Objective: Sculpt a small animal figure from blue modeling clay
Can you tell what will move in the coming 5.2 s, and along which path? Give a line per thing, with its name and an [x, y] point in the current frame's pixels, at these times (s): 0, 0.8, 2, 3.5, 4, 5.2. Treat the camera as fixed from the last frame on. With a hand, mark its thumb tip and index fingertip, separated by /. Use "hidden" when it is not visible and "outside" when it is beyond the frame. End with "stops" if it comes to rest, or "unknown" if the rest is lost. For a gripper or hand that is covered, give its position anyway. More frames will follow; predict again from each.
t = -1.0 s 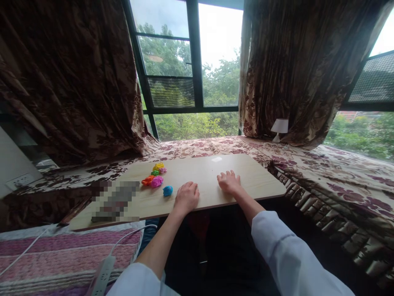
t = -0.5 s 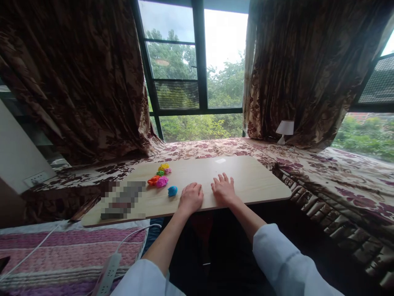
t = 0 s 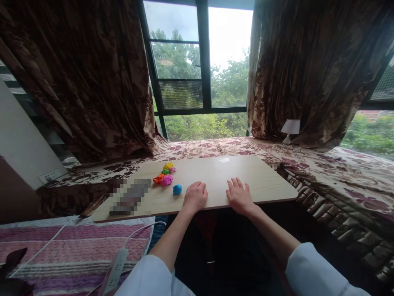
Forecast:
right hand: [228, 190]/[228, 182] [218, 188]/[219, 181] [237, 192]/[235, 190] [214, 189]/[213, 183] [212, 184]/[213, 178] [212, 188]/[213, 181]

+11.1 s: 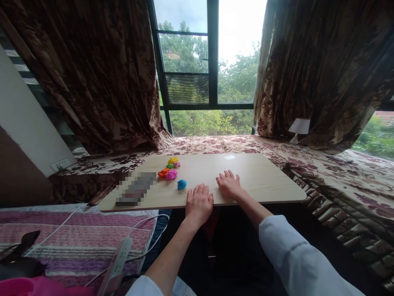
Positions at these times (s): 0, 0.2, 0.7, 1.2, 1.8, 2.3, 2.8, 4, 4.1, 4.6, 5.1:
left hand: [212, 195]/[210, 187] [212, 195]/[210, 187] [212, 194]/[211, 186] [218, 189]/[219, 187] [221, 191]/[223, 188] [211, 191]/[213, 186] [205, 197]/[203, 189] [206, 198]/[202, 189] [207, 200]/[202, 189] [205, 208]/[202, 190] [204, 208]/[202, 190]
right hand: [217, 184]/[219, 175] [216, 186]/[217, 178] [218, 184]/[217, 177] [225, 197]/[217, 180] [231, 192]/[229, 189] [210, 173]/[213, 166] [207, 181]/[211, 173] [207, 188]/[208, 180] [209, 183]/[210, 175] [206, 189]/[207, 182] [208, 187]/[209, 179]

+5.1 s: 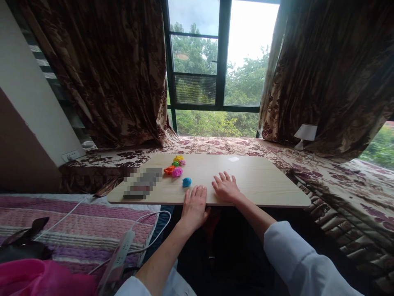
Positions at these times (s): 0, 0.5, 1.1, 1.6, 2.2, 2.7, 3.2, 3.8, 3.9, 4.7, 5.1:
blue modeling clay piece: hidden hidden hidden hidden [231, 188] [225, 195] [226, 195] [226, 196] [226, 195] [226, 190] [225, 186]
left hand: [209, 206]/[207, 189] [210, 207]/[209, 189] [208, 207]/[209, 189] [210, 208]/[208, 189] [229, 189]/[227, 183] [222, 196]/[223, 188] [222, 199]/[222, 190] [221, 198]/[223, 192] [219, 197]/[222, 192] [221, 193]/[224, 188] [225, 192]/[226, 187]
right hand: [214, 186]/[215, 178] [217, 181]/[219, 174] [217, 183]/[218, 175] [214, 185]/[215, 177] [237, 183]/[236, 180] [231, 199]/[226, 192] [231, 200]/[226, 193] [231, 200]/[226, 192] [232, 198]/[227, 192] [232, 193]/[228, 189] [228, 184]/[224, 180]

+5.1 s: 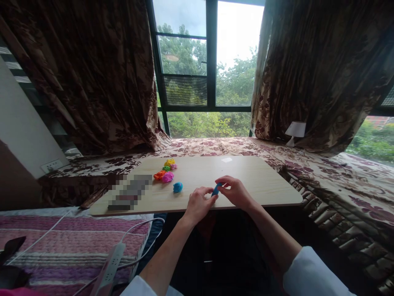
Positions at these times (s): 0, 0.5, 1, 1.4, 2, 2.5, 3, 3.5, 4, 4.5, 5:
blue modeling clay piece: [216, 190] [211, 191] [211, 193] [210, 196] [206, 189] [213, 191] [214, 194] [214, 199] [212, 193] [216, 192] [218, 194]
left hand: [216, 196]/[217, 190] [214, 194]/[217, 192] [213, 195]/[216, 193] [214, 196]/[216, 197] [207, 190]/[208, 187] [213, 193]/[215, 190] [213, 198]/[215, 197] [215, 199]/[216, 197] [213, 198]/[215, 192] [214, 194]/[217, 189] [216, 193]/[217, 190]
right hand: [219, 188]/[215, 184] [199, 172]/[200, 166] [200, 179]/[201, 174] unknown

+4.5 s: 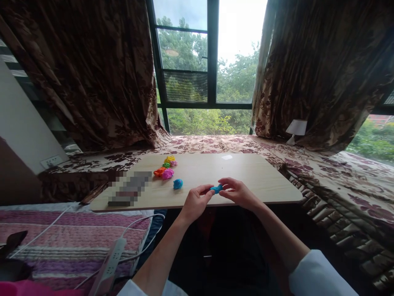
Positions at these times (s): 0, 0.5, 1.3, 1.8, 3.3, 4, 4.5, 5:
left hand: [214, 191]/[217, 186] [216, 190]/[217, 187] [197, 206]/[200, 196] [198, 209]/[199, 196] [194, 210]/[199, 195] [199, 199]/[199, 186] [209, 192]/[210, 183] [211, 193]/[212, 186]
right hand: [220, 192]/[218, 184] [221, 188]/[219, 185] [205, 184]/[207, 179] [204, 190]/[204, 186] [203, 179]/[206, 174] [217, 197]/[215, 193] [218, 191]/[216, 185] [219, 188]/[217, 185]

